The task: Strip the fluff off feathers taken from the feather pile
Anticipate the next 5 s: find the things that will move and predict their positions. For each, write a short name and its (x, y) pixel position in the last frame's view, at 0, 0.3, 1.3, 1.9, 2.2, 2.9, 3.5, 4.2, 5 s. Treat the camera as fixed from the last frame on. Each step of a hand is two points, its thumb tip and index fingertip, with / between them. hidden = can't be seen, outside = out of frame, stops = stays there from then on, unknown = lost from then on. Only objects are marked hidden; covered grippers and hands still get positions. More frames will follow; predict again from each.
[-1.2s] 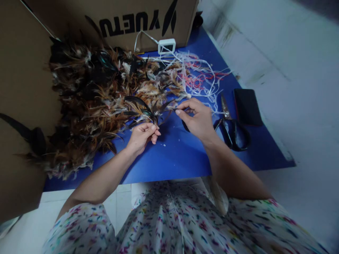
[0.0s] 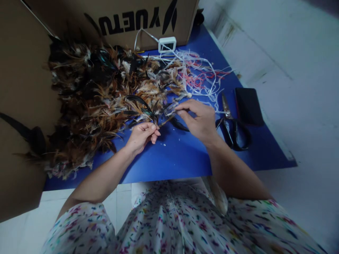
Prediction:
bunch of dark feathers: (149, 113) (151, 115) (157, 116) (161, 117) (161, 117) (149, 111) (148, 110) stops
left hand: (160, 126)/(157, 129) (160, 128)/(159, 132) (164, 132)/(161, 136) (166, 134)/(162, 136) (166, 134)/(162, 136) (158, 125)/(154, 127) (157, 123)/(154, 126) stops
right hand: (179, 109)/(174, 111) (173, 117)/(166, 120) (172, 121)/(164, 126) (170, 124)/(163, 128) (169, 125)/(163, 129) (173, 122)/(175, 120) (179, 123)/(177, 126) (169, 122)/(168, 124) (173, 120)/(168, 120)

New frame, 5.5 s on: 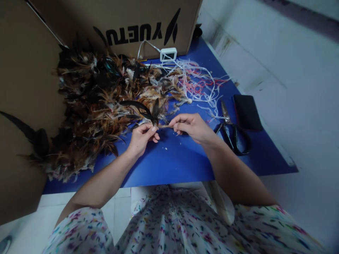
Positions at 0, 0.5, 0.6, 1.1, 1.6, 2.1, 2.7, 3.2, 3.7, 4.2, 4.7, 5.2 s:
bunch of dark feathers: (150, 114) (155, 115) (154, 116) (155, 118) (158, 117) (160, 117) (161, 118) (160, 117) stops
slender brown feather: (167, 126) (167, 129) (167, 126) (171, 125) (176, 119) (176, 118) (175, 118) (169, 119) (165, 116) (160, 115) (163, 115) (167, 114)
left hand: (159, 127)/(156, 131) (162, 131)/(159, 133) (162, 130)/(158, 132) (163, 131)/(160, 135) (165, 132)/(160, 134) (167, 133)/(162, 135) (167, 134)/(162, 136) (167, 133)/(163, 137) (166, 133)/(160, 135) stops
right hand: (173, 127)/(170, 125) (172, 126)/(169, 123) (172, 123)/(168, 119) (161, 133)/(163, 132) (164, 129)/(167, 127) (164, 127)/(168, 127) (164, 127)/(166, 128) (162, 129)/(165, 129) (158, 137)/(163, 136) (162, 134)/(165, 132) (167, 129)/(164, 129) (170, 125)/(166, 128)

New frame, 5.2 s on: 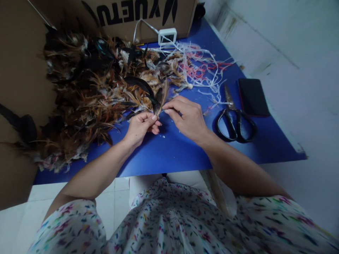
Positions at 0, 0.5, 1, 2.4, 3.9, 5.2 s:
bunch of dark feathers: (153, 99) (152, 100) (154, 101) (144, 96) (149, 98) (150, 98)
long black feather: hidden (170, 113) hidden (165, 108) (171, 100) (180, 100)
slender brown feather: (163, 97) (161, 96) (160, 101) (150, 94) (155, 96) (157, 97)
left hand: (162, 115)/(156, 121) (161, 114)/(155, 120) (164, 118)/(158, 123) (154, 109)/(150, 115) (157, 112)/(154, 119) (158, 114)/(154, 121)
right hand: (167, 109)/(162, 113) (169, 106)/(165, 110) (166, 114)/(163, 118) (169, 112)/(168, 113) (176, 98)/(167, 104) (176, 99)/(170, 103)

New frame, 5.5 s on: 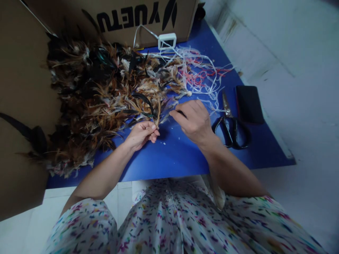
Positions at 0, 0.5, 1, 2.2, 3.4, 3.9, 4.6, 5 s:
bunch of dark feathers: (152, 110) (153, 111) (152, 108) (159, 110) (166, 112) (162, 113) (171, 108) (169, 110)
long black feather: (179, 113) (177, 116) (176, 105) (181, 113) (177, 108) (180, 107) hidden hidden
right hand: (176, 113)/(170, 114) (171, 116)/(166, 118) (171, 111)/(177, 99) (157, 121)/(161, 125) (153, 127)/(160, 124) stops

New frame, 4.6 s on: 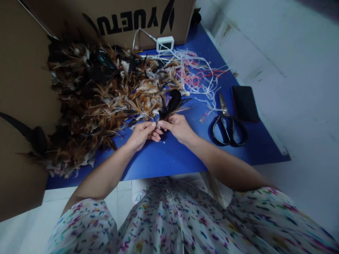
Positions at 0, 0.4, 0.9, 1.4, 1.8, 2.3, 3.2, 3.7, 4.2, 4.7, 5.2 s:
bunch of dark feathers: (171, 107) (168, 109) (166, 112) (168, 111) (170, 111) (170, 111) (167, 109) (157, 104) stops
short white string: hidden hidden hidden hidden hidden (214, 109) (214, 109) (214, 109) (210, 106) (205, 111) (182, 116)
left hand: (159, 123)/(160, 131) (161, 124)/(160, 131) (161, 128)/(161, 132) (161, 127)/(159, 131) (161, 126)/(159, 131) (161, 127)/(161, 133) (163, 129)/(160, 134) (160, 124)/(157, 126) stops
right hand: (155, 123)/(162, 125) (155, 124)/(160, 125) (156, 127)/(162, 130) (156, 126)/(161, 128) (156, 124)/(162, 129) (157, 124)/(164, 130) (157, 125)/(163, 128) (160, 123)/(159, 120) (211, 103)/(208, 104) (205, 108)/(207, 111) (179, 111)/(183, 113)

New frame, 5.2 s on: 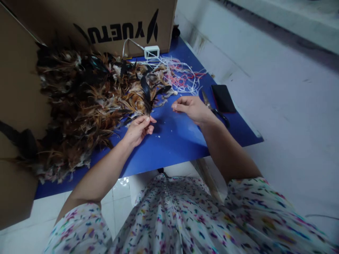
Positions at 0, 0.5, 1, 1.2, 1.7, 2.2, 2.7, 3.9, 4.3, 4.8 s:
bunch of dark feathers: (149, 100) (152, 102) (152, 103) (152, 102) (155, 103) (152, 103) (149, 101) (174, 125) (165, 107) (166, 124)
short white string: (173, 108) (152, 118) (152, 118) (153, 118) (155, 119) (156, 114) (157, 112) (157, 123) (155, 123) (155, 125)
left hand: (153, 117)/(152, 121) (155, 118)/(155, 122) (153, 117)/(153, 121) (153, 118)/(153, 121) (157, 120)/(156, 124) (153, 117)/(153, 121) (152, 115)/(152, 119) (160, 128)/(160, 131) (153, 120)/(153, 128) (156, 125)/(158, 127)
right hand: (170, 106)/(174, 108) (153, 116)/(156, 117) (151, 117)/(156, 118) (153, 116)/(157, 117) (156, 117)/(158, 119) (155, 113)/(160, 116) (159, 111)/(165, 115) (155, 115)/(159, 115) (160, 127)/(163, 130) (158, 117)/(159, 119)

